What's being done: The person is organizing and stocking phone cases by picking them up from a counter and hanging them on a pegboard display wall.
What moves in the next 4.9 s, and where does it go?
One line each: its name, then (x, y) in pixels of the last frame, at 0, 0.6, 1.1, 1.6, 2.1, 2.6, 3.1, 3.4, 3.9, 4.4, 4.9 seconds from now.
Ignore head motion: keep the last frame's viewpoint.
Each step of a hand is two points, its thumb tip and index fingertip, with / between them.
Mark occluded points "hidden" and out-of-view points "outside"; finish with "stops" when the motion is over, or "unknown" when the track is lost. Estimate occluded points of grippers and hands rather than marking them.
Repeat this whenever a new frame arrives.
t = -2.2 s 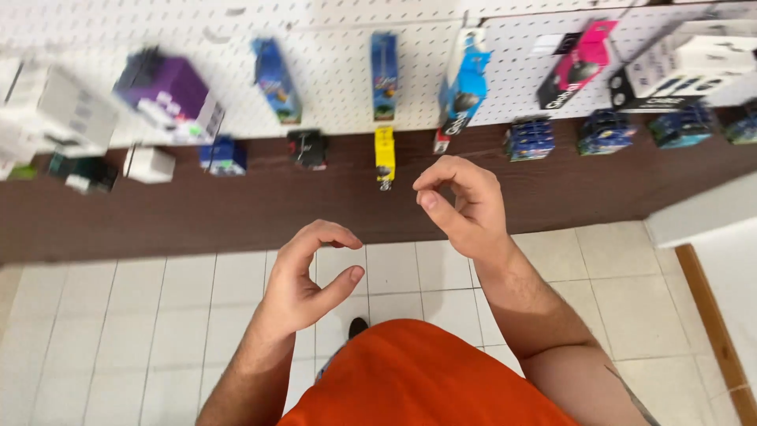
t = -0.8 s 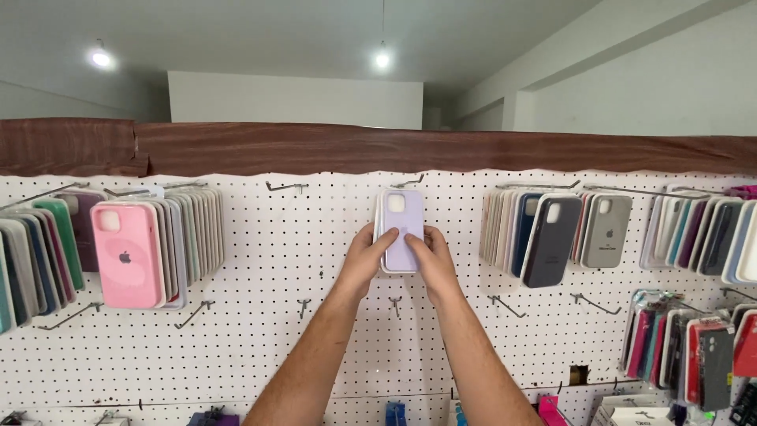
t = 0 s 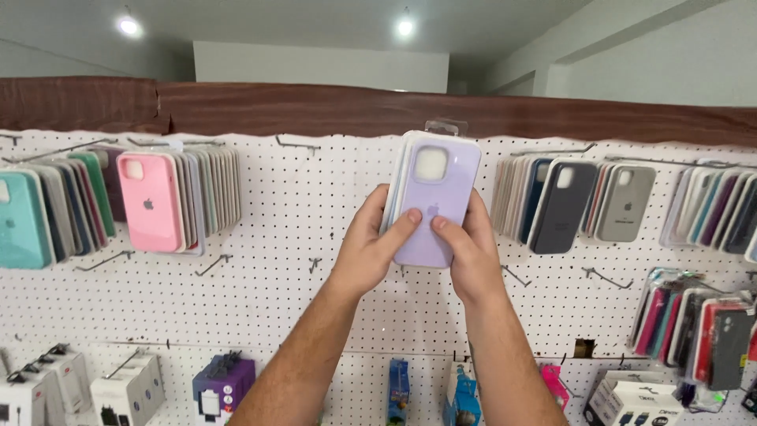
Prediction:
lavender phone case: (435, 201) outside hidden hidden hidden hidden hidden hidden hidden hidden hidden
right hand: (431, 230)/(446, 188) outside unknown

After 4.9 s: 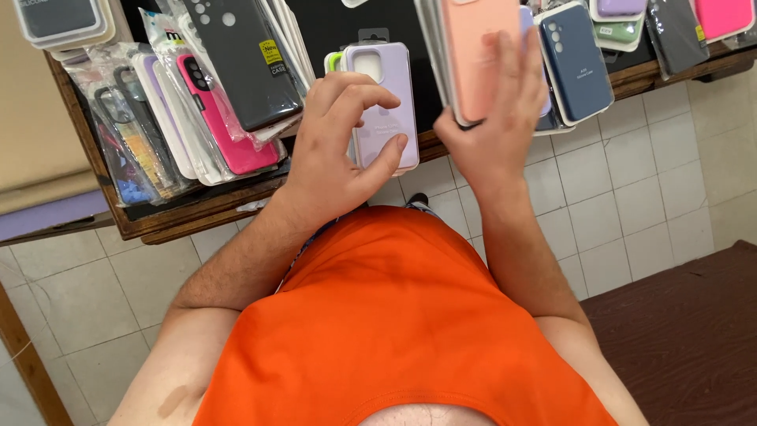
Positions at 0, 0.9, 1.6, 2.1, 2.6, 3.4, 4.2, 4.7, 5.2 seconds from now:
peach phone case: (483, 50) (636, 169) outside outside outside outside outside outside outside
dark blue phone case: hidden (462, 120) (725, 323) (595, 420) outside hidden hidden hidden hidden
left hand: (399, 136)/(392, 106) (518, 168)/(500, 110) (679, 353)/(688, 300) outside outside outside outside outside outside
right hand: (452, 113)/(500, 35) (543, 174)/(594, 102) (664, 380)/(743, 363) outside outside outside outside outside unknown

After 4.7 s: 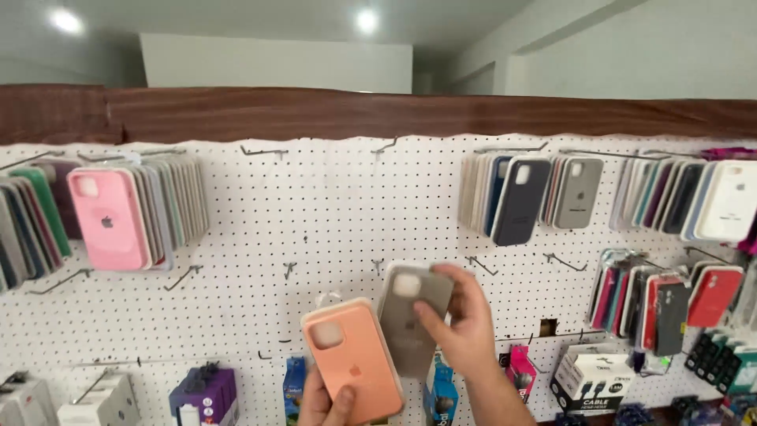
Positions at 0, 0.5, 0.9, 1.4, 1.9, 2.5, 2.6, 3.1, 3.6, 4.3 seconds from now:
peach phone case: (352, 362) (341, 353) (340, 350) (340, 351) (383, 281) (346, 268) (346, 266) (341, 275) (355, 280) (405, 192)
gray phone case: (413, 319) (417, 186) (397, 186) (362, 184) (362, 184) (362, 184) (362, 184) (362, 184) hidden hidden
dark blue phone case: hidden hidden hidden hidden (428, 281) (411, 201) (412, 194) (403, 194) (389, 192) (363, 176)
left hand: (350, 389)/(342, 353) (339, 372)/(333, 347) (336, 371)/(334, 349) (332, 369)/(333, 346) (369, 298)/(378, 275) (338, 291)/(348, 285) (336, 290)/(346, 286) (333, 296)/(341, 292) (345, 298)/(356, 287) (392, 207)/(399, 202)
right hand: (421, 305)/(436, 270) (411, 165)/(418, 127) (397, 168)/(400, 139) (391, 224)/(390, 208) (417, 264)/(428, 245) (418, 164)/(437, 123) (416, 160)/(431, 119) (399, 161)/(405, 135) (392, 170)/(407, 145) (414, 157)/(421, 118)

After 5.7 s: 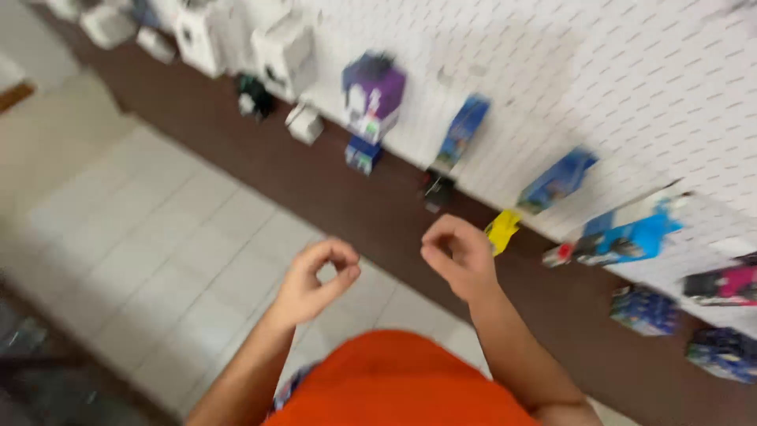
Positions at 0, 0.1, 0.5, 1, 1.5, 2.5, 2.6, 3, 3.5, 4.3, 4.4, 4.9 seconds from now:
left hand: (356, 272)/(356, 267) (340, 292)/(338, 285) (320, 388)/(315, 384) outside outside outside outside outside outside outside outside outside
right hand: (421, 249)/(421, 247) (384, 274)/(384, 271) (338, 355)/(329, 342) outside outside outside outside outside outside outside outside outside

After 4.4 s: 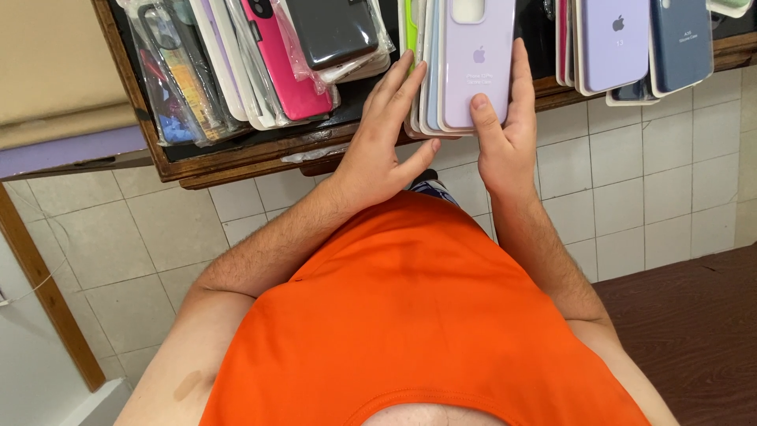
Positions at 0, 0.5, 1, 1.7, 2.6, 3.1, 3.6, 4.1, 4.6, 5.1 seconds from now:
lavender phone case: (478, 57) (595, 84) (573, 308) (395, 411) outside outside hidden outside outside hidden
left hand: (437, 139)/(423, 64) (489, 164)/(499, 98) (620, 348)/(684, 335) outside outside unknown
right hand: (481, 95)/(520, 45) (602, 141)/(685, 99) (627, 379)/(713, 409) outside outside outside unknown

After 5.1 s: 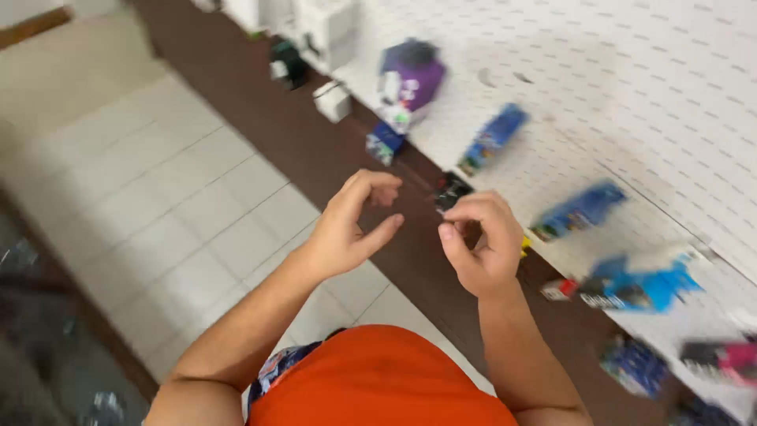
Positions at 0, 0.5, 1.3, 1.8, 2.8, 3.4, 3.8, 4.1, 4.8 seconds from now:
light blue phone case: hidden hidden outside outside (143, 384) (126, 423) outside (403, 400) outside
left hand: (400, 226)/(399, 193) outside outside outside (109, 397)/(79, 350) outside/(54, 382) outside/(148, 373) (401, 390)/(415, 341) outside
right hand: (443, 230)/(446, 225) outside outside outside (163, 369)/(170, 279) (156, 412)/(163, 323) outside/(207, 356) (407, 393)/(437, 346) outside

